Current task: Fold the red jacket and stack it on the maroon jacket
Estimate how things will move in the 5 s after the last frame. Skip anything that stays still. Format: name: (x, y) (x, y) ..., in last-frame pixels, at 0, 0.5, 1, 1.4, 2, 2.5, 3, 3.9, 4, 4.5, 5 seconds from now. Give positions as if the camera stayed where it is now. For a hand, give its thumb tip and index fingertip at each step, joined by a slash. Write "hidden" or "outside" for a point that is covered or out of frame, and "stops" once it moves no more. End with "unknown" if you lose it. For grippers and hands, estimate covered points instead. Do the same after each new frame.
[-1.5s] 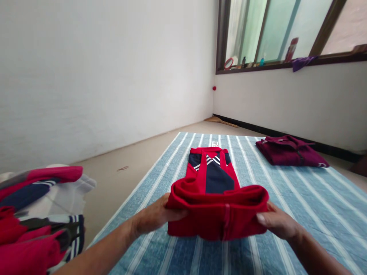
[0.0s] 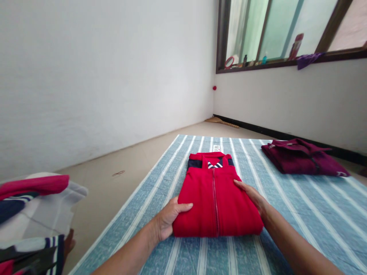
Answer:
red zip jacket with navy panels: (217, 197) (217, 202) (217, 205) (218, 209) (213, 205) (216, 200) (216, 202) stops
left hand: (198, 206)/(197, 195) (196, 223)/(199, 209) (190, 211)/(197, 213) (192, 207)/(197, 206) (194, 208)/(198, 206) (219, 208)/(211, 189) (222, 211)/(215, 191) (223, 216)/(222, 197) (224, 216)/(222, 198) unknown
right hand: (231, 184)/(223, 186) (235, 195)/(226, 197) (237, 199)/(230, 201) (241, 200)/(238, 197) (216, 210)/(218, 192) (239, 189)/(236, 186) (238, 187)/(243, 198) (240, 185)/(242, 193) (240, 186)/(243, 197) (239, 185)/(241, 194) (240, 187)/(241, 192)

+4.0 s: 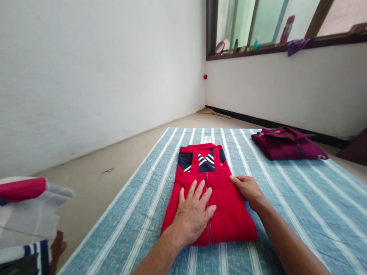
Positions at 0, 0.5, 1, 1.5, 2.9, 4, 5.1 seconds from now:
right hand: (229, 176)/(232, 187) (228, 176)/(230, 184) (230, 178)/(230, 182) (221, 186)/(216, 184) (254, 230)/(234, 215) (240, 212)/(228, 195) (241, 209)/(229, 191)

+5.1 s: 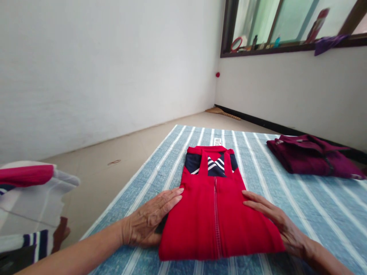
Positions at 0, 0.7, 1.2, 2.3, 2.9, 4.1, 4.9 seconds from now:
red zip jacket with navy panels: (216, 205) (215, 203) (218, 208) (224, 231) (223, 230) (221, 230) (222, 227)
left hand: (169, 232)/(182, 199) (183, 214)/(192, 193) (181, 235)/(195, 214) (187, 269)/(191, 245) (176, 243)/(175, 215) (158, 239)/(181, 224) (167, 231)/(186, 220)

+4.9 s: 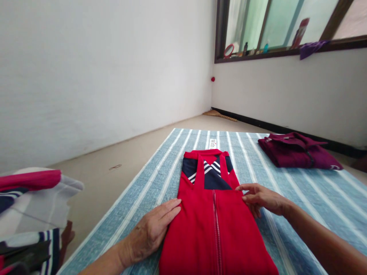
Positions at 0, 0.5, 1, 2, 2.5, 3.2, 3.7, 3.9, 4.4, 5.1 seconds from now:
left hand: (167, 220)/(184, 209) (214, 244)/(223, 218) (228, 270)/(235, 221) (226, 266)/(231, 226) (224, 265)/(225, 225) (230, 240)/(224, 206) (223, 227)/(219, 202) (186, 218)/(198, 205) (168, 228)/(184, 211) (172, 230)/(183, 208)
right hand: (240, 200)/(234, 195) (242, 200)/(243, 199) (243, 195)/(247, 191) (241, 199)/(241, 201) (240, 194)/(238, 189) (233, 212)/(225, 200) (232, 224)/(224, 211) (262, 234)/(241, 220) (263, 242)/(245, 221) (261, 235)/(248, 218)

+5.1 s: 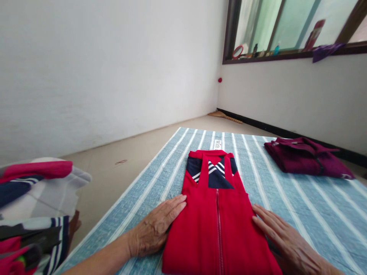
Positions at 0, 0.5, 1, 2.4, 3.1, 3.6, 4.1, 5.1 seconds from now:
red zip jacket with navy panels: (218, 212) (217, 212) (218, 213) (221, 202) (214, 188) stops
left hand: (175, 226)/(187, 205) (174, 225)/(186, 205) (176, 217)/(187, 201) (188, 211)/(191, 205) (194, 192)/(194, 186) (194, 193)/(196, 189) (199, 181)/(200, 170) (230, 189)/(216, 171)
right hand: (264, 239)/(251, 220) (257, 232)/(244, 210) (260, 232)/(246, 213) (253, 204)/(243, 206) (239, 181)/(242, 174) (241, 185)/(247, 176) (240, 185)/(245, 178) (242, 191)/(245, 184)

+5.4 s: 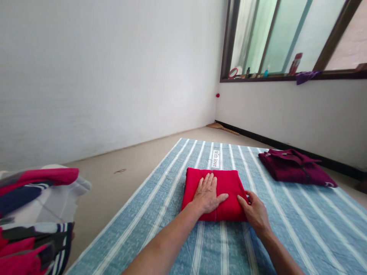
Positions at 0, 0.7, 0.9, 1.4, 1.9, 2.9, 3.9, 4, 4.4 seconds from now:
red zip jacket with navy panels: (215, 195) (215, 195) (215, 195) (216, 196) (216, 193) (246, 225) (249, 241) (247, 243) (248, 248)
left hand: (227, 195)/(216, 178) (209, 226)/(209, 226) (207, 224)/(207, 223) (206, 216)/(212, 218) (216, 207)/(211, 207) (229, 237)/(235, 230) (236, 268)/(243, 254) (238, 269)/(245, 256) outside/(245, 260)
right hand: (239, 194)/(242, 192) (230, 181)/(230, 178) (214, 176)/(213, 168) (206, 176)/(208, 175) (205, 174)/(211, 179) (243, 181)/(234, 184) (244, 207)/(233, 199) (242, 207)/(236, 200) (275, 218)/(270, 211)

